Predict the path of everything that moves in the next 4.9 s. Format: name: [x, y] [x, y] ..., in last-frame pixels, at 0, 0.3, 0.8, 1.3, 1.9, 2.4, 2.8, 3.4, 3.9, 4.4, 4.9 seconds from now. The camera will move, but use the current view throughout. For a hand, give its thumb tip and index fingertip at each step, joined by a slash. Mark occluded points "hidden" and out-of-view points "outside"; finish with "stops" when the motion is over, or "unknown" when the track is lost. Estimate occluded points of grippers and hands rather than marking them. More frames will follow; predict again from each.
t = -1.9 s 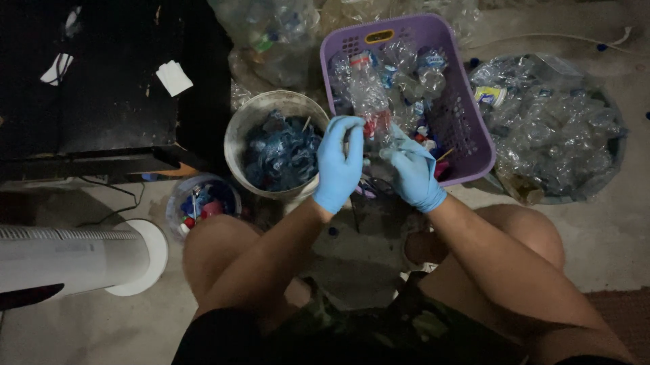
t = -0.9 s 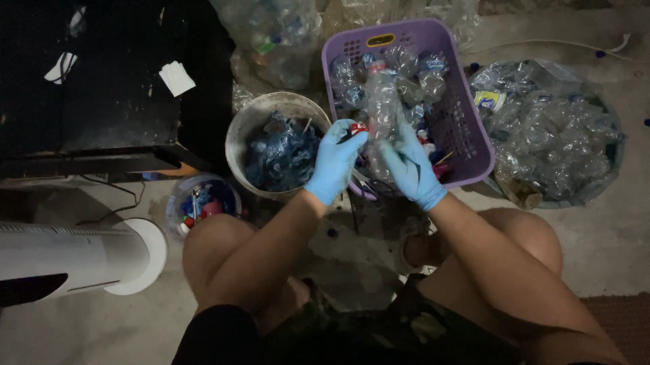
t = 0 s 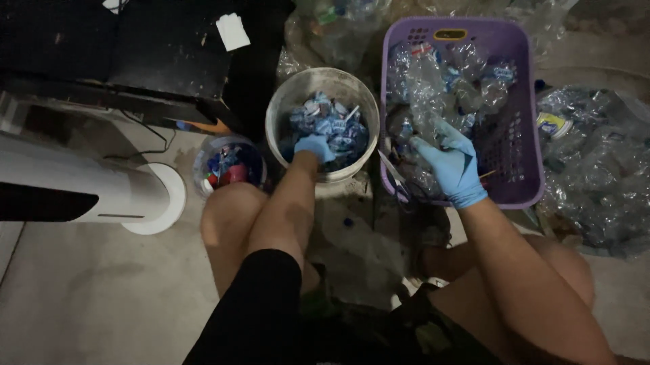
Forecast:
clear plastic bottle with red neck ring: [429, 99] [424, 100] [407, 143] [404, 128] [382, 140] [377, 151] [425, 113] outside [638, 123] [600, 119] hidden
left hand: [332, 157]/[326, 145] [340, 144]/[325, 123] [377, 84]/[429, 56] [419, 78]/[413, 84] [400, 101]/[385, 104] [380, 121]/[371, 123] [395, 79]/[396, 81] [386, 128]/[366, 124] [395, 129]/[372, 125] stops
right hand: [404, 138]/[425, 118] [405, 140]/[423, 117] [407, 157]/[399, 161] [385, 172]/[388, 155] [386, 160]/[388, 161] [382, 169]/[383, 170] [418, 143]/[431, 132] [647, 144]/[647, 146] [618, 132]/[625, 134] [581, 123]/[582, 125] [582, 108]/[592, 103]

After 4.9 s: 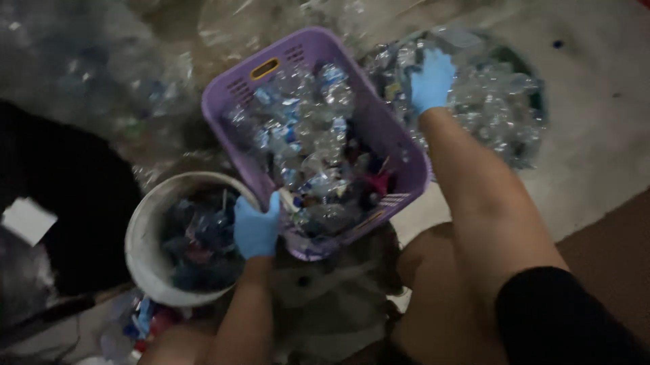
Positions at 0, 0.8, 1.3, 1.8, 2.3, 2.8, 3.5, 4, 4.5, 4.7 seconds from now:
clear plastic bottle with blue neck ring: hidden [316, 126] [315, 122] [233, 240] [224, 256] [210, 238] [213, 244] [221, 258] [215, 264] [219, 264]
blue bottle label: hidden hidden hidden [231, 231] [214, 236] [197, 222] [197, 229] [213, 238] [202, 241] [201, 239]
dark-handled scissors: [303, 243] [303, 243] [303, 243] [303, 243] [309, 233] [313, 224] [292, 236] [269, 255] [270, 251] [274, 247]
left hand: [276, 197]/[254, 204] [283, 192]/[252, 198] [270, 195]/[249, 195] [242, 240]/[243, 217] [213, 237]/[204, 228] [197, 218]/[191, 210] [199, 223]/[194, 213] [189, 238]/[202, 216] [185, 240]/[196, 216] [198, 243]/[207, 218]
right hand: [413, 72]/[419, 63] [316, 118]/[322, 108] [320, 93]/[311, 103] [262, 285]/[258, 253] [264, 288]/[260, 232] [325, 233]/[327, 223] [273, 265]/[279, 242] [263, 279]/[284, 288] [260, 282]/[273, 284] [267, 277]/[279, 280]

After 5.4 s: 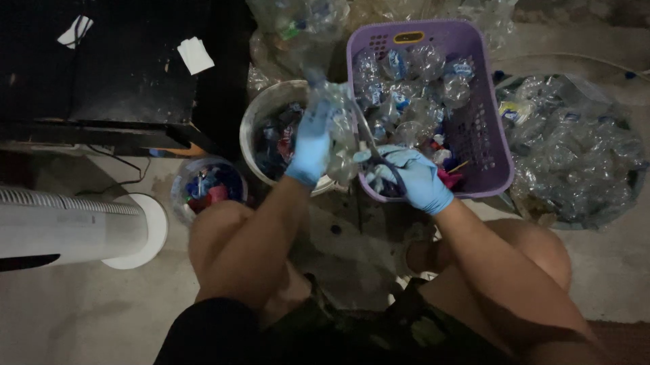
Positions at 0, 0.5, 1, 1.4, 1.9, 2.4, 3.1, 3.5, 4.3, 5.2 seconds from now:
clear plastic bottle with blue neck ring: [334, 127] [317, 121] [323, 120] [356, 130] [369, 126] [395, 109] [391, 113] [364, 158] [366, 142] [363, 162]
blue bottle label: [333, 103] [320, 88] [328, 91] [374, 98] [341, 122] [328, 108] [308, 128] hidden hidden hidden
dark-handled scissors: [375, 154] [378, 179] [375, 178] [376, 180] [376, 182] [377, 184] [377, 184] hidden hidden hidden
left hand: [327, 98]/[327, 88] [304, 90]/[300, 80] [315, 96]/[306, 82] [343, 109]/[348, 112] [370, 120]/[358, 105] [342, 111]/[333, 105] [335, 131]/[306, 122] [345, 114]/[387, 98] [388, 115]/[373, 105] [365, 109]/[373, 104]
right hand: [364, 164]/[370, 176] [387, 189]/[395, 192] [386, 180]/[394, 187] [351, 181]/[367, 164] [358, 174]/[394, 116] [377, 157]/[420, 97] [377, 158]/[415, 101] [383, 190]/[367, 175] [347, 172]/[351, 166] [352, 173]/[345, 177]

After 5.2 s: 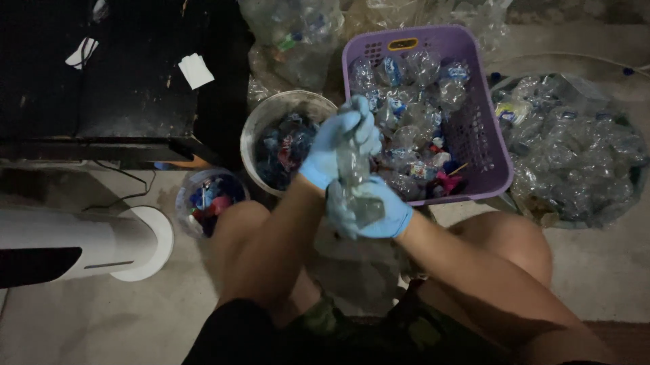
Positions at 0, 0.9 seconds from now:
left hand: [355, 115]/[362, 111] [354, 127]/[356, 132]
right hand: [345, 178]/[339, 182] [345, 169]/[351, 166]

